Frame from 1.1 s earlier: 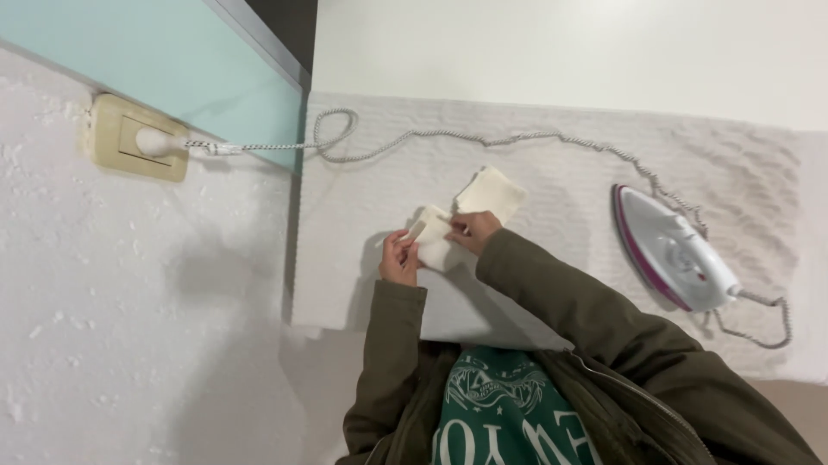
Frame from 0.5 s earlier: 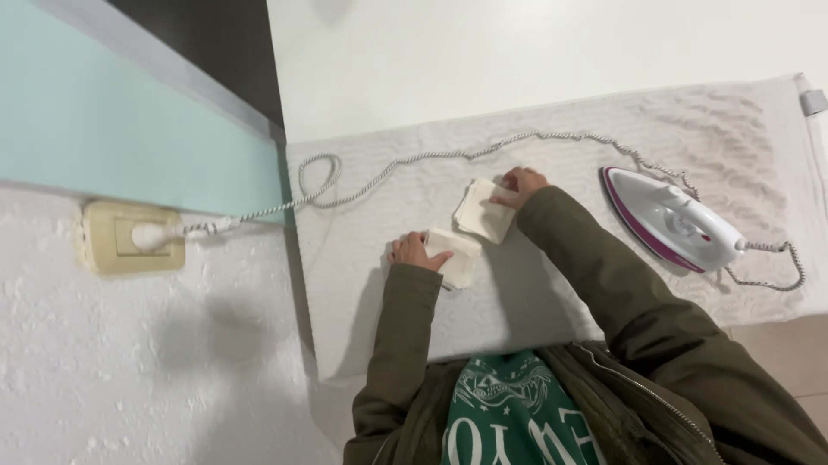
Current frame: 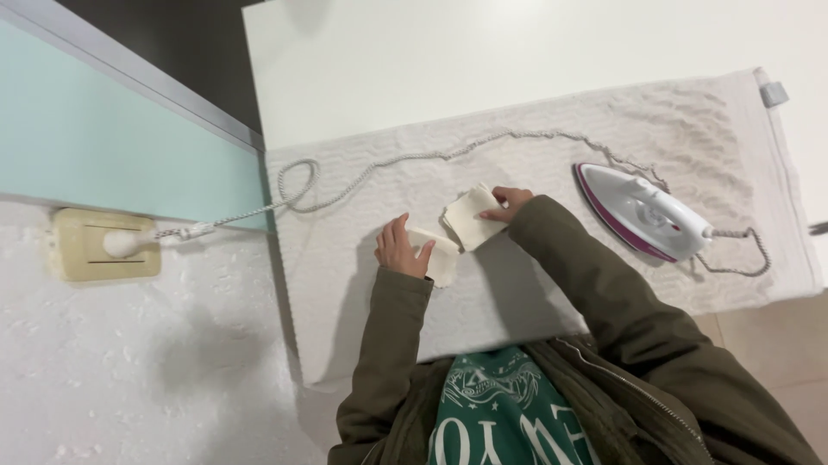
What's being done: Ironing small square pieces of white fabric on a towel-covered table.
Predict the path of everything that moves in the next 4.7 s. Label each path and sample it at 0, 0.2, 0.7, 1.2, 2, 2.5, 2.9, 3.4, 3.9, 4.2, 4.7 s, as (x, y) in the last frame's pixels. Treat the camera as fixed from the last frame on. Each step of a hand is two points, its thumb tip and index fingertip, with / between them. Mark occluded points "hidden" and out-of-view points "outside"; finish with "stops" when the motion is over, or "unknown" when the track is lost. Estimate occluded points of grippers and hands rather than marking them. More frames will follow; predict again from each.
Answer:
stack of white fabric squares: (474, 217) (525, 261) (549, 286) (546, 286) (543, 286) (545, 286) (545, 287) (548, 285) stops
left hand: (432, 243)/(405, 215) (491, 263)/(487, 246) (526, 281)/(520, 273) (525, 282)/(517, 266) (530, 276)/(516, 281) (526, 285)/(514, 282) (531, 283)/(514, 269) (531, 280)/(519, 266) (541, 289)/(535, 283) (531, 274)/(517, 263) (541, 279)/(530, 268)
right hand: (481, 217)/(489, 202) (535, 264)/(542, 249) (555, 271)/(563, 256) (554, 271)/(560, 254) (544, 263)/(550, 248) (553, 270)/(557, 259) (552, 267)/(558, 253) (553, 265)/(561, 250) (561, 285)/(559, 265) (559, 277)/(566, 264) (551, 278)/(544, 246)

